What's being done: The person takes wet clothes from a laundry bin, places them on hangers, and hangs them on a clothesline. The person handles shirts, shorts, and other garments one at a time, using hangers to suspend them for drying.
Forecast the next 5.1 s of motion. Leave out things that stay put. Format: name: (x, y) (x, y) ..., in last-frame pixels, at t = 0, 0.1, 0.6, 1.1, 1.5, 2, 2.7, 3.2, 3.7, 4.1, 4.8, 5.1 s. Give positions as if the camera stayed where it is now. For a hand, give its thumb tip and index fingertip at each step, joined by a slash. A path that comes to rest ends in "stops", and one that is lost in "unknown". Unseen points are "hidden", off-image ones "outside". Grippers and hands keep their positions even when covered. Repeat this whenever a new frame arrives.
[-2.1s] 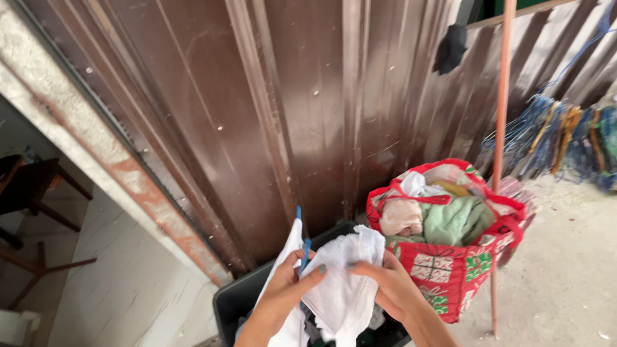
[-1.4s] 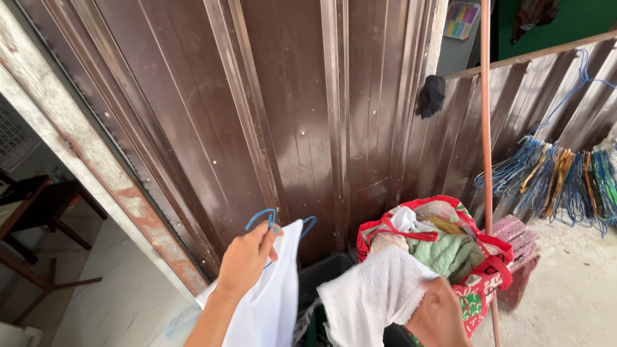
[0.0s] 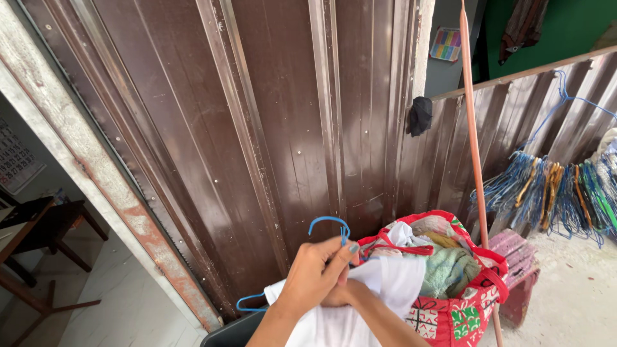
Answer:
white sleeveless shirt: (371, 294) (376, 297) (332, 282) (338, 295) (334, 291) (383, 297) outside hidden hidden hidden hidden hidden
light blue wire hanger: (343, 253) (346, 251) (316, 245) (326, 253) (320, 250) (369, 235) outside hidden hidden hidden hidden hidden
small white towel: (328, 326) (328, 328) (324, 322) (327, 325) (325, 328) (341, 314) outside hidden hidden hidden hidden hidden
left hand: (352, 245)/(351, 262) (354, 247)/(353, 265) (324, 232)/(327, 252) (332, 243)/(334, 261) (328, 240)/(335, 257) (384, 229)/(386, 247) outside unknown
right hand: (312, 287)/(307, 283) (312, 291)/(309, 289) (361, 299)/(373, 285) (353, 281)/(350, 278) (358, 297)/(367, 292) (354, 299)/(357, 283) outside unknown

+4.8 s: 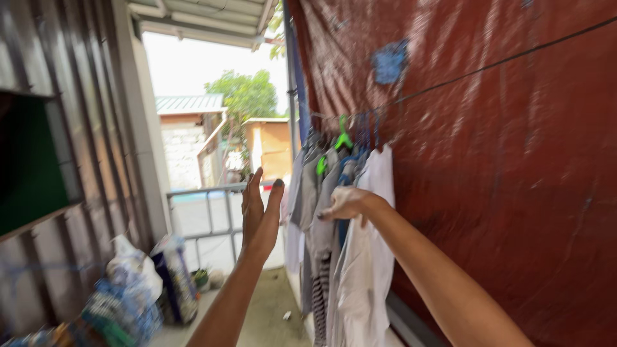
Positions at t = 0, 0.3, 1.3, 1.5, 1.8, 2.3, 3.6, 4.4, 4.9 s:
left hand: (278, 186)/(257, 171) (171, 245)/(177, 238) unknown
right hand: (320, 215)/(338, 207) (247, 222)/(254, 217) unknown

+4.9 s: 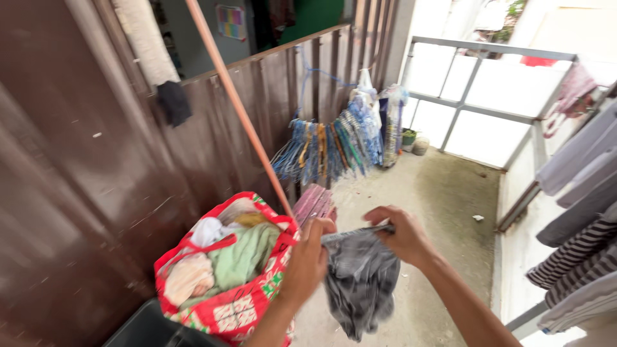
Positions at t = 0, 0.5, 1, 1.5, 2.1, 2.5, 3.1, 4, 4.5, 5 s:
gray checked shorts: (360, 280) (352, 239) (357, 215) (327, 185) (330, 178) (326, 180) (327, 175) (262, 193) (254, 201) (215, 273)
dark blue wire hanger: hidden hidden hidden hidden (373, 111) (371, 110) (382, 90) (278, 119) (227, 127) (143, 209)
left hand: (326, 248)/(332, 231) (290, 189)/(308, 183) (311, 152)/(322, 138) (340, 125)/(349, 115) (339, 118)/(344, 109) (333, 122)/(339, 113) (340, 109)/(343, 102) (224, 133)/(229, 126) (166, 153)/(171, 142) (67, 278)/(75, 266)
right hand: (377, 236)/(366, 221) (404, 198)/(400, 188) (396, 163)/(391, 157) (380, 125)/(379, 126) (362, 115)/(362, 113) (366, 108)/(366, 112) (378, 86)/(381, 86) (330, 138)/(332, 132) (297, 145)/(294, 140) (258, 187)/(257, 194)

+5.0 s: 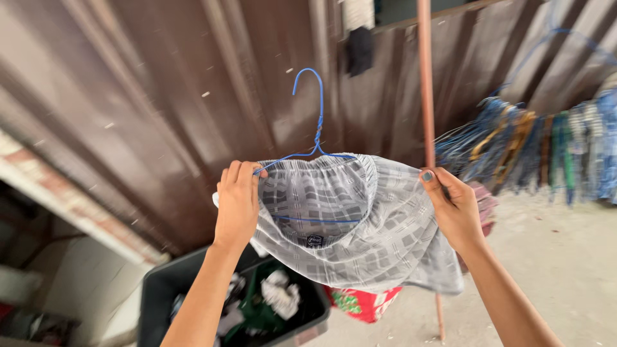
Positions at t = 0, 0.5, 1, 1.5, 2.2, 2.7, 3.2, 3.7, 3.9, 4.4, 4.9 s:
gray checked shorts: (342, 224) (199, 295) (65, 284) (87, 290) (89, 294) (98, 296) (98, 293) (78, 278) (86, 266) (113, 268) (120, 272)
dark blue wire hanger: (317, 149) (128, 237) (24, 267) (42, 310) (48, 312) (61, 307) (62, 309) (42, 292) (49, 280) (67, 265) (83, 268)
small pale gray towel: hidden hidden outside outside (188, 325) (195, 323) (195, 323) (195, 323) (195, 323) (195, 323) (219, 307)
white bra with black patterned trim: hidden hidden (190, 323) (190, 323) (190, 323) (190, 323) (183, 335) (190, 315) (220, 298) (243, 272) (243, 272)
left hand: (255, 175)/(262, 170) (125, 239)/(125, 246) (22, 274)/(25, 270) (45, 318)/(50, 307) (50, 317)/(53, 307) (62, 312)/(65, 305) (63, 314)/(66, 304) (42, 298)/(44, 290) (51, 284)/(50, 277) (68, 271)/(71, 268) (82, 275)/(85, 273)
right hand: (423, 176)/(418, 181) (282, 206)/(275, 210) (220, 269)/(225, 267) outside (219, 308)/(227, 299) (166, 323)/(176, 300) (180, 330)/(173, 322) (208, 305)/(214, 305) (236, 274)/(240, 273) (252, 297)/(262, 280) (253, 299)/(260, 294)

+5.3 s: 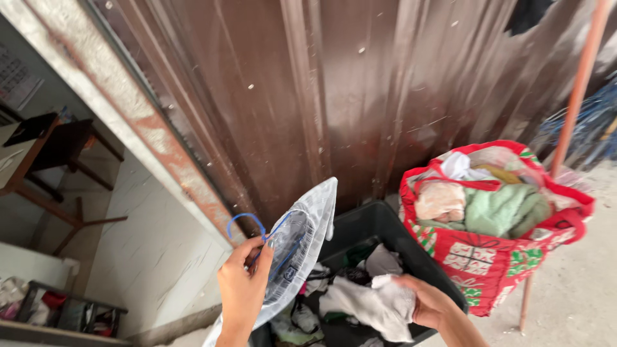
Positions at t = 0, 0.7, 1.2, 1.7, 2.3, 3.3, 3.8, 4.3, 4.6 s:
gray checked shorts: (292, 249) (435, 227) outside outside outside outside outside outside outside
dark blue wire hanger: (264, 240) (402, 180) (576, 188) outside outside outside outside outside outside
small pale gray towel: (376, 304) (516, 300) (534, 278) outside outside outside outside outside outside
left hand: (268, 247)/(264, 243) (412, 191)/(409, 184) (611, 199)/(598, 195) outside outside outside outside outside outside
right hand: (397, 275)/(387, 278) (539, 249)/(506, 246) (503, 212)/(505, 208) (545, 253)/(533, 250) outside outside outside outside outside

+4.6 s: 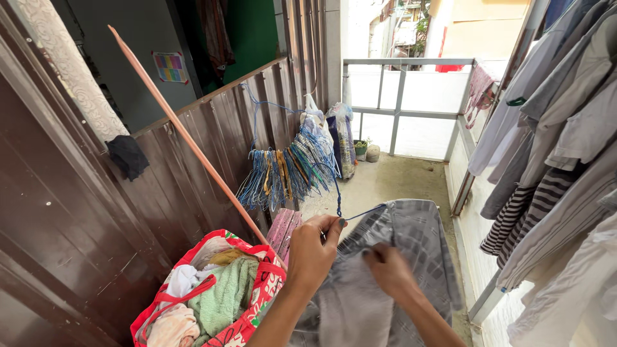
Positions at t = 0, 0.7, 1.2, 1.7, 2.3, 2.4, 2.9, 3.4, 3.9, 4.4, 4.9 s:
gray checked shorts: (386, 265) (426, 256) (435, 264) (493, 261) outside outside hidden hidden hidden hidden hidden
dark blue wire hanger: (339, 217) (388, 201) (419, 205) (494, 184) outside outside hidden hidden hidden hidden hidden
small pale gray towel: (352, 308) (402, 281) (404, 298) (474, 288) outside outside outside outside outside outside outside
left hand: (341, 222)/(340, 225) (392, 205)/(391, 210) (424, 207)/(424, 211) (503, 185)/(501, 187) outside outside outside outside outside outside outside
right hand: (368, 254)/(369, 255) (374, 291)/(378, 275) (421, 264)/(418, 261) (615, 272)/(593, 253) outside outside unknown

